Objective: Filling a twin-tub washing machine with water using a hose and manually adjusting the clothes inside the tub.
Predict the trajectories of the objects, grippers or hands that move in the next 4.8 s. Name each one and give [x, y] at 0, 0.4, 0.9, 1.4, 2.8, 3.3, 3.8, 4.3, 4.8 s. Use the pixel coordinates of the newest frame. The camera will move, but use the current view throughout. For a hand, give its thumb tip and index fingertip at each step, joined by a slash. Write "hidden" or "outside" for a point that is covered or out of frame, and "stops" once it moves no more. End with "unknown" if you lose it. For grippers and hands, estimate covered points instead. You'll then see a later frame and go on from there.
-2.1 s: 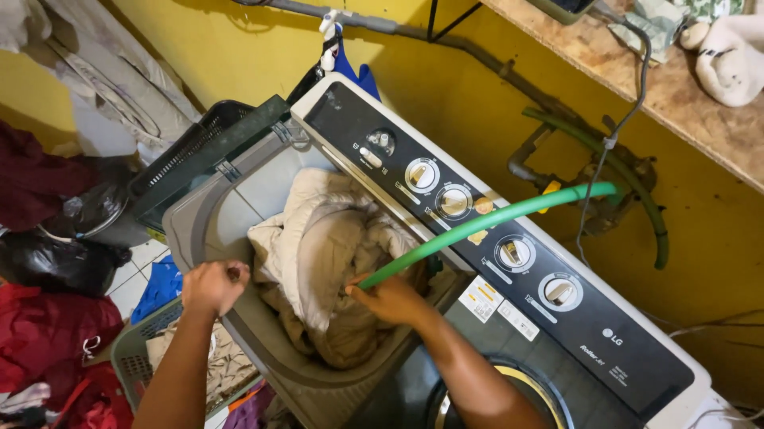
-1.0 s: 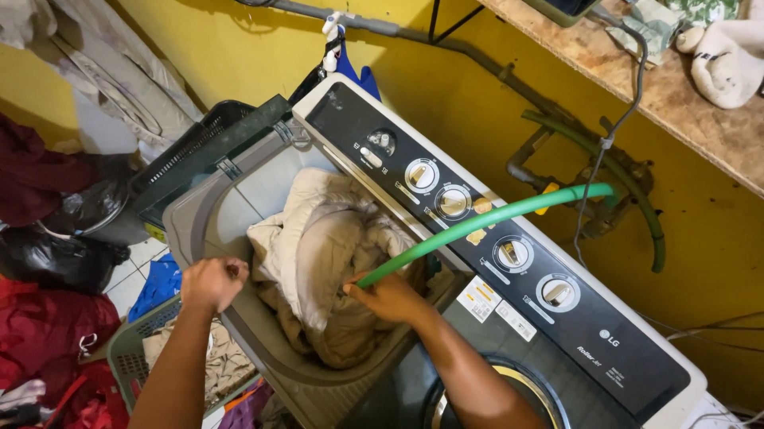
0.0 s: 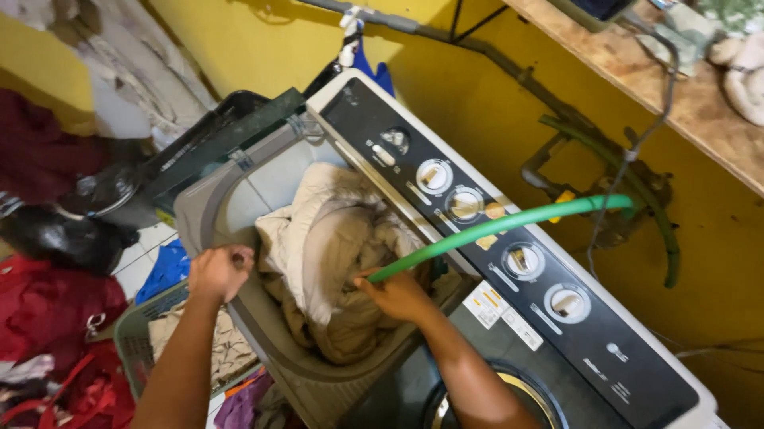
bright green water hose: [494, 226] [494, 225] [494, 231] [510, 237] [498, 234] stops
left hand: [248, 258]/[250, 256] [212, 237]/[168, 245] [183, 233]/[192, 270] stops
right hand: [359, 281]/[357, 278] [360, 282]/[359, 278] [364, 283]/[363, 281] [366, 265]/[360, 260] [361, 272]/[357, 267] stops

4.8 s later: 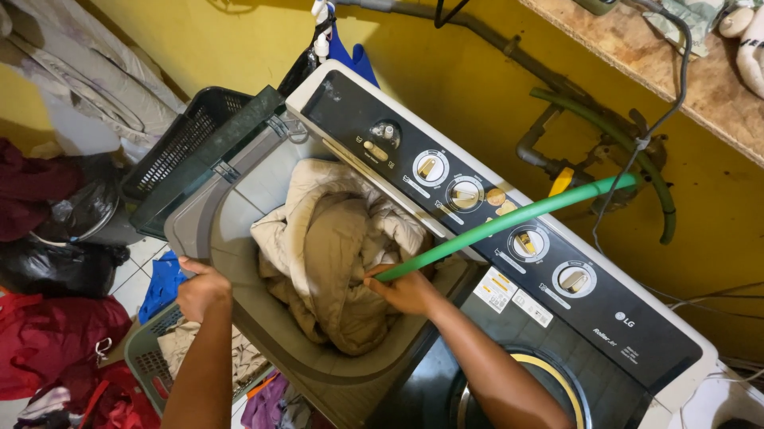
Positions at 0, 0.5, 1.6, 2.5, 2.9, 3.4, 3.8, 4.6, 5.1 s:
right hand: [370, 281]/[365, 278] [369, 282]/[364, 280] [371, 283]/[365, 281] [369, 282]/[364, 280] [375, 263]/[370, 259] [374, 266]/[370, 264] stops

